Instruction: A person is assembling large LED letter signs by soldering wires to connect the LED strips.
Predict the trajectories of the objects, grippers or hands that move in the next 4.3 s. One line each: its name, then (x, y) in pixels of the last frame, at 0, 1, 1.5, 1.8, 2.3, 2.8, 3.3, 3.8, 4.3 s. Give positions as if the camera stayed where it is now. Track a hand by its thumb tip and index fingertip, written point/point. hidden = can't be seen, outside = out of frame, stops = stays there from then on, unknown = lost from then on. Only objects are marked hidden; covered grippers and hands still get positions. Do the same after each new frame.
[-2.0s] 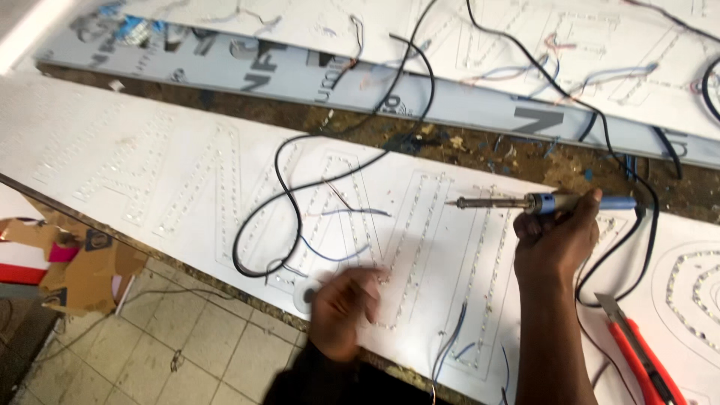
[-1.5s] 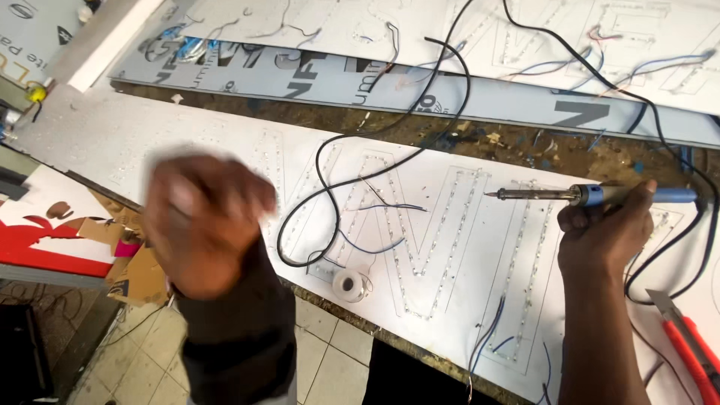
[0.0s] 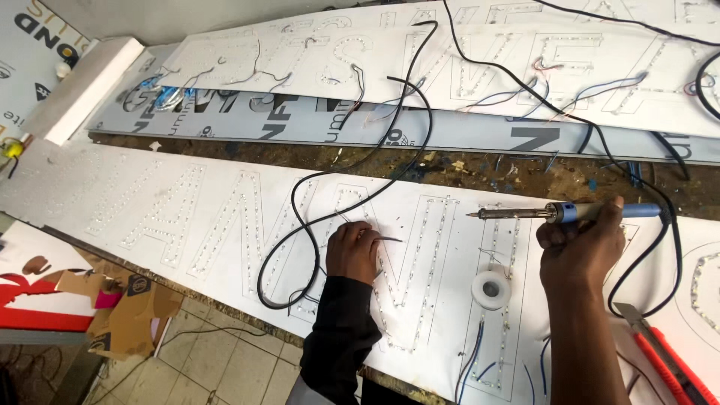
blue and grey soldering iron: (565, 211) (557, 217) (559, 218) (558, 217) (558, 216) (553, 218) (543, 219) stops
short brown wire: hidden (349, 286) (348, 289) (351, 286) (355, 287) (360, 288) (350, 294) (330, 309) (383, 367)
short blue wire: (382, 239) (349, 291) (345, 294) (348, 292) (351, 289) (354, 285) (360, 287) (351, 292) (351, 292)
left hand: (374, 237)/(378, 232) (352, 297)/(335, 274) (352, 294)/(349, 285) (355, 293)/(350, 290) (363, 294)/(361, 290) (364, 290)/(364, 305) (358, 290)/(356, 295) (331, 301)/(337, 297) (374, 321)/(380, 329)
right hand: (615, 196)/(587, 217) (608, 201)/(572, 217) (612, 203)/(574, 217) (614, 201)/(572, 214) (615, 203)/(582, 217) (607, 202)/(566, 217) (594, 200)/(556, 217) stops

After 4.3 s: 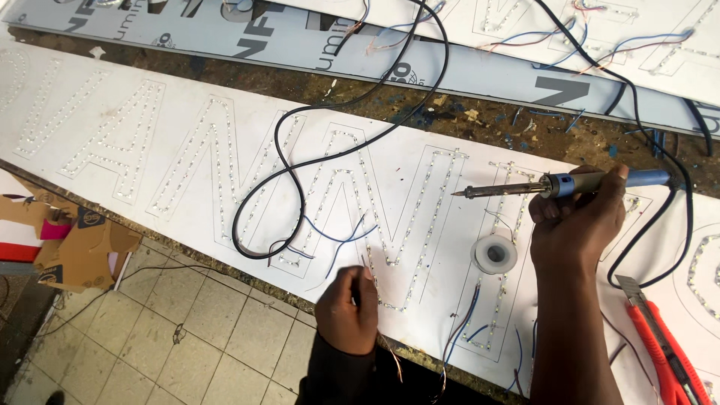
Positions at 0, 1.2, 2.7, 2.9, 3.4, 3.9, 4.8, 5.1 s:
blue and grey soldering iron: (561, 185) (416, 187) (418, 195) (417, 194) (413, 197) stops
short brown wire: (377, 326) (382, 307) (380, 296) stops
left hand: (364, 275)/(370, 284) (370, 269)/(370, 267) (370, 263)/(365, 278) stops
right hand: (620, 169)/(575, 180) (444, 146)/(426, 173) (443, 153)/(433, 183) (440, 152)/(432, 187) (436, 155)/(429, 184) stops

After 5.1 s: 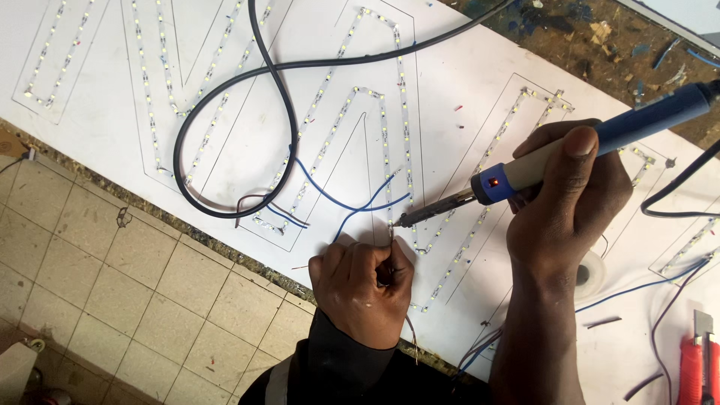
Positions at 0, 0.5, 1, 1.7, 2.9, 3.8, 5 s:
blue and grey soldering iron: (495, 183) (495, 184) (497, 183) (506, 182) (508, 182) (529, 181) (534, 179)
short brown wire: (399, 291) (399, 292) (401, 292) (402, 294) (404, 295) (406, 314) (406, 314)
short blue wire: (349, 214) (349, 214) (349, 214) (349, 214) (349, 214) (350, 211) (364, 282)
left hand: (389, 241)/(381, 271) (389, 241)/(383, 270) (386, 242)/(383, 269) (388, 242)/(383, 269) (396, 245)/(386, 270) (358, 212)/(346, 197) (367, 275)/(359, 286)
right hand: (591, 134)/(520, 161) (589, 134)/(519, 162) (593, 135)/(522, 159) (614, 137)/(529, 160) (617, 135)/(529, 164) (652, 138)/(552, 156) (661, 131)/(556, 152)

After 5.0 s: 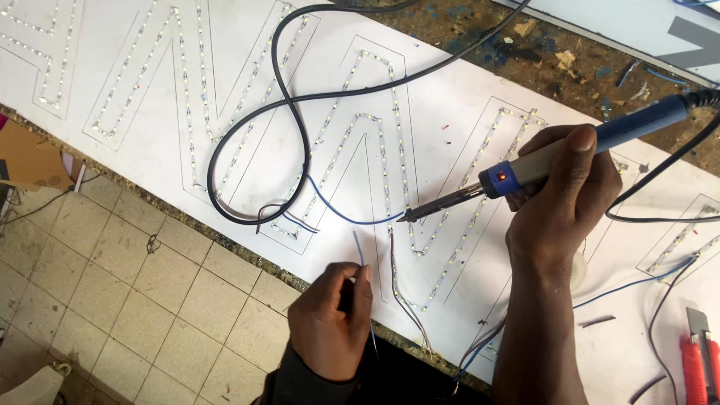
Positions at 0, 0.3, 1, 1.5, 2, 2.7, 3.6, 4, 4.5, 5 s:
blue and grey soldering iron: (503, 179) (496, 178) (477, 180) (431, 123) (424, 130) (417, 136) (411, 139) stops
short blue wire: (366, 281) (365, 280) (377, 283) (381, 281) (385, 282) stops
left hand: (368, 273)/(361, 284) (369, 264)/(369, 254) (387, 256)/(379, 262) (380, 257)/(377, 273) (382, 262)/(377, 288) (385, 260)/(379, 287) stops
right hand: (591, 132)/(522, 157) (577, 134)/(515, 161) (555, 125)/(502, 155) (450, 35)/(437, 104) (433, 50)/(430, 106) (421, 58)/(422, 113) (412, 63)/(416, 118) (408, 64)/(415, 120) stops

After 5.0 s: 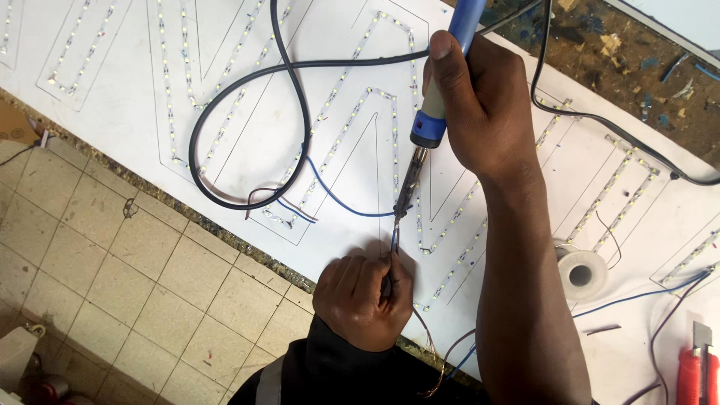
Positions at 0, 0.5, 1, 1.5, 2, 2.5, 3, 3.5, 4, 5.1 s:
blue and grey soldering iron: (429, 128) (428, 128) (431, 128) (433, 127) (432, 127) (434, 127) (433, 125) (437, 124) (438, 122) (707, 349)
left hand: (388, 252)/(382, 286) (389, 252)/(384, 285) (390, 252)/(385, 284) (388, 253)/(382, 294) (386, 253)/(381, 290) (387, 254)/(381, 287) (385, 250)/(382, 285) (390, 249)/(381, 286) (395, 272)/(381, 281) (393, 337)/(377, 351)
right hand: (440, 37)/(433, 100) (439, 36)/(431, 99) (446, 33)/(435, 98) (447, 32)/(441, 100) (446, 33)/(436, 99) (446, 33)/(438, 98) (448, 30)/(439, 97) (453, 29)/(441, 95) (458, 24)/(443, 90) outside

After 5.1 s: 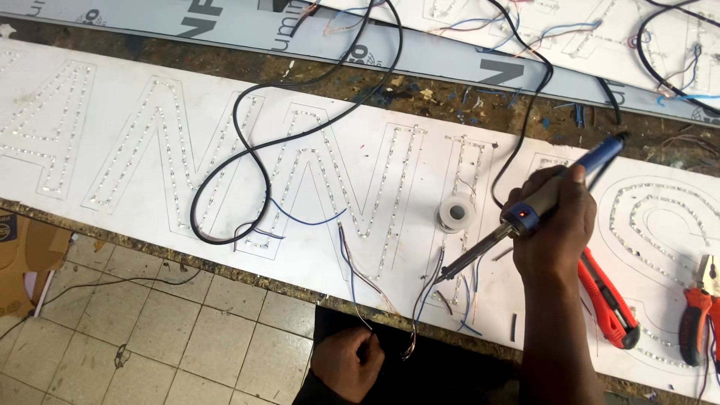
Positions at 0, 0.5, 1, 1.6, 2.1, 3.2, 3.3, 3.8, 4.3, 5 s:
blue and grey soldering iron: (522, 218) (544, 235) (538, 207) (559, 235) (506, 227) (489, 236) (508, 233) (525, 226) (510, 133) (470, 104)
left hand: (376, 340)/(366, 357) (458, 392)/(442, 402) unknown
right hand: (575, 168)/(537, 188) (606, 194)/(565, 213) (633, 178)/(559, 183) (639, 216)/(580, 225) (577, 207)/(524, 216) (509, 220)/(504, 215) (545, 209)/(522, 210) (533, 218)/(537, 202) (559, 121)/(525, 140) (500, 90)/(475, 103)

